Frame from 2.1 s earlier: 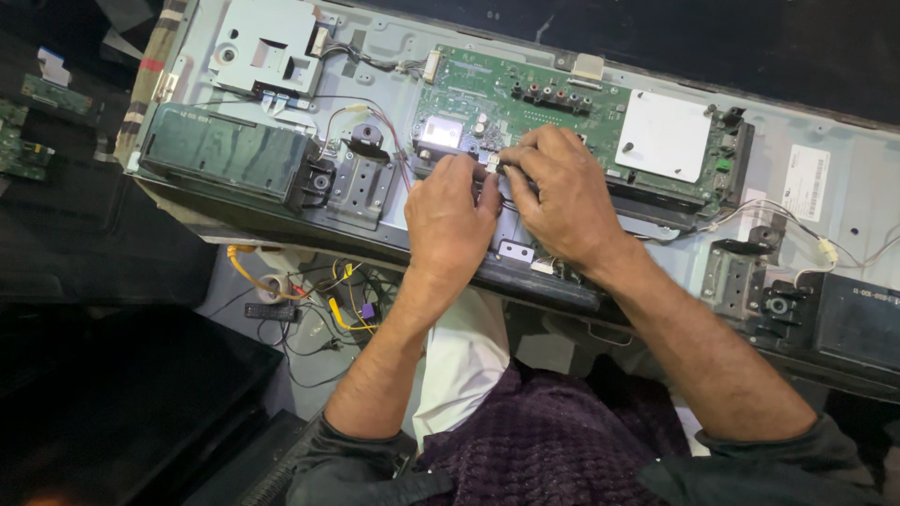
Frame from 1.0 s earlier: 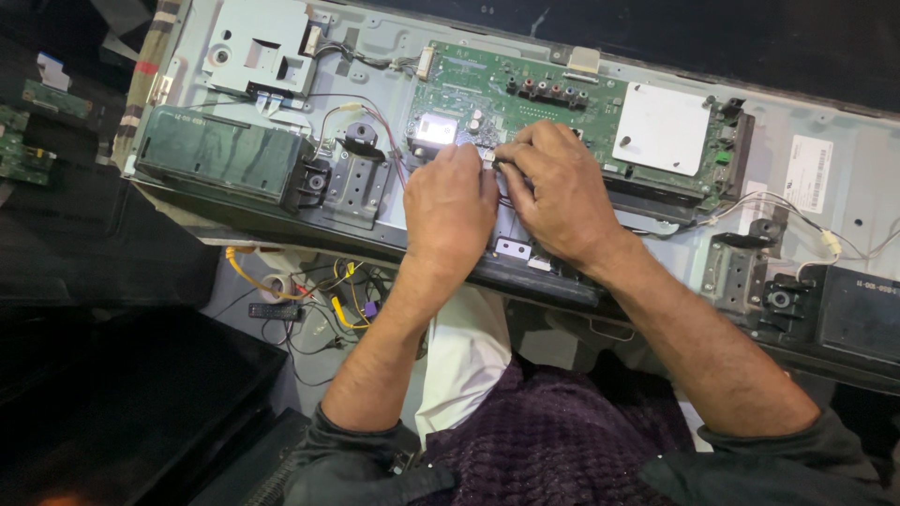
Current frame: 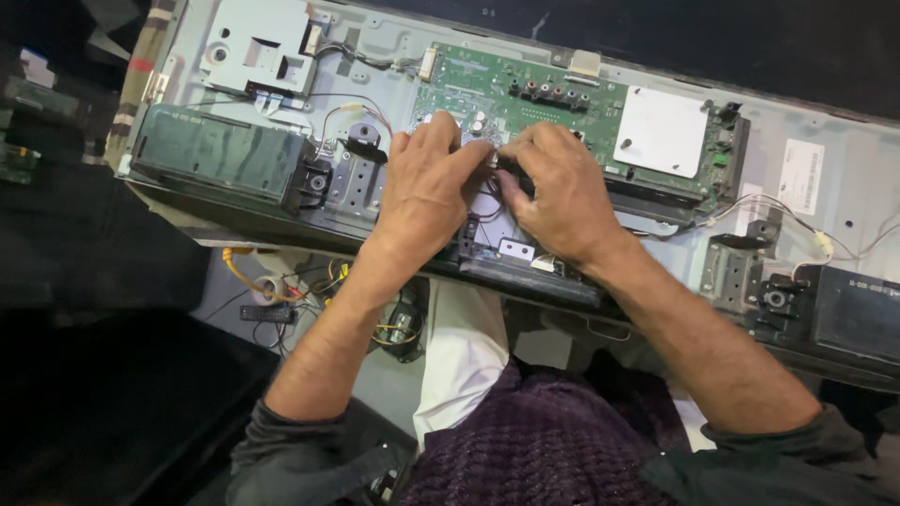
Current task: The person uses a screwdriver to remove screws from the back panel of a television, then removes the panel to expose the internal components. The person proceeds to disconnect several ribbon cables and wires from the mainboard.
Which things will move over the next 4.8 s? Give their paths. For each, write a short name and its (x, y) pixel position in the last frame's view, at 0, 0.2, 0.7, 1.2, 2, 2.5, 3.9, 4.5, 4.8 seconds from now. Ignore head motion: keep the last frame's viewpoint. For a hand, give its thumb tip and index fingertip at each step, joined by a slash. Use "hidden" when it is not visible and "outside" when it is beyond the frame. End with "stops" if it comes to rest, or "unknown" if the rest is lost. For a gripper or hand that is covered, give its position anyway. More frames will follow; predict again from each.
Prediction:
left hand: (471, 172)/(488, 149) (467, 171)/(487, 147) (467, 171)/(486, 145) (469, 160)/(484, 142) (528, 22)/(530, 18) (584, 49)/(576, 42) (593, 25)/(575, 29) (563, 29)/(572, 28) (569, 40)/(565, 37)
right hand: (499, 179)/(502, 157) (499, 177)/(502, 158) (497, 173)/(499, 155) (631, 79)/(610, 64) (585, 103)/(562, 69) (581, 105)/(566, 69) (604, 70)/(596, 42) (592, 47)/(590, 39) (589, 40)/(593, 45)

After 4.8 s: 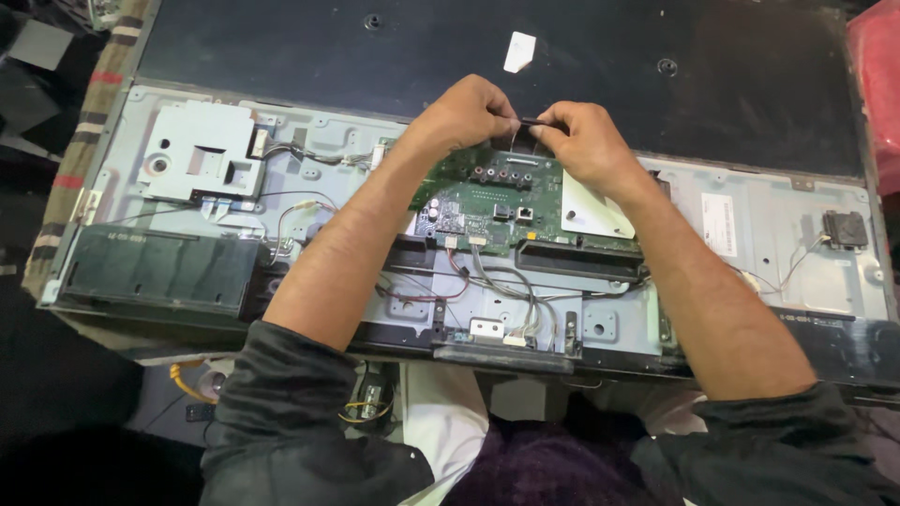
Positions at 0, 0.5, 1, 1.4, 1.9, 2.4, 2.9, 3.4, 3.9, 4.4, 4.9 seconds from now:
flat black ribbon cable with silver connector: (525, 136) (520, 134) (519, 125) (519, 118) (521, 116) (518, 113) (518, 112) (518, 109) (521, 104) stops
left hand: (515, 128)/(511, 125) (514, 122)/(507, 129) (515, 113)/(505, 122) (514, 107)/(503, 118) (520, 105)/(508, 115) (521, 103)/(506, 116) (520, 103)/(504, 113) (516, 102)/(505, 112) (521, 99)/(509, 112) stops
right hand: (534, 130)/(538, 133) (528, 124)/(529, 134) (532, 112)/(530, 127) (531, 105)/(530, 123) (534, 101)/(531, 118) (532, 98)/(529, 116) (534, 97)/(527, 112) (528, 87)/(524, 97) (529, 62)/(536, 100) (520, 67)/(526, 90) (527, 57)/(530, 90)

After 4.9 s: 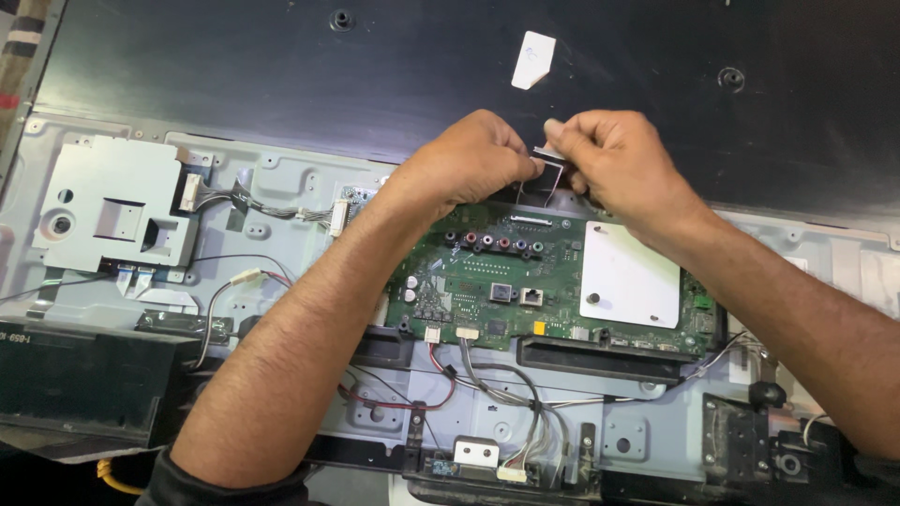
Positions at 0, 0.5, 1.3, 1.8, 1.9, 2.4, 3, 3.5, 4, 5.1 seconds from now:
flat black ribbon cable with silver connector: (543, 179) (543, 179) (537, 171) (542, 175) (545, 175) (551, 173) (555, 173) stops
left hand: (542, 168)/(524, 183) (544, 169)/(525, 185) (538, 154)/(523, 170) (540, 153)/(532, 148) (543, 150)/(535, 138) (551, 149)/(532, 124) (557, 148)/(533, 119) (561, 145)/(536, 116) stops
right hand: (549, 128)/(551, 165) (542, 135)/(546, 164) (572, 132)/(553, 150) (559, 142)/(563, 166) (560, 136)/(568, 167) (588, 105)/(578, 144) (576, 105)/(578, 140) (573, 108)/(578, 147) (578, 129)/(588, 151) (605, 88)/(613, 136)

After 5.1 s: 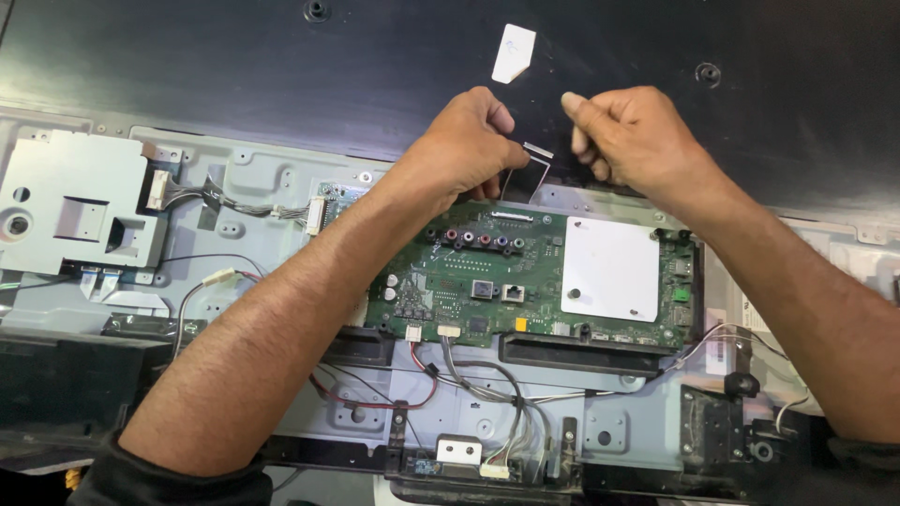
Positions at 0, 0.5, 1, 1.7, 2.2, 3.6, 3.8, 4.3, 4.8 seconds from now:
flat black ribbon cable with silver connector: (525, 177) (526, 176) (529, 173) (531, 172) (531, 172) (528, 165) (527, 165) (528, 164) (529, 158)
left hand: (526, 155)/(507, 128) (528, 154)/(509, 127) (529, 152)/(509, 125) (531, 151)/(511, 124) (531, 150)/(510, 121) (529, 141)/(518, 120) (529, 141)/(517, 118) (529, 143)/(517, 117) (536, 136)/(526, 129)
right hand: (563, 109)/(571, 150) (555, 105)/(564, 149) (556, 132)/(556, 151) (564, 150)/(559, 160) (566, 145)/(560, 158) (553, 138)/(554, 150) (551, 110)/(553, 139) (539, 105)/(541, 140) (539, 122)/(544, 134)

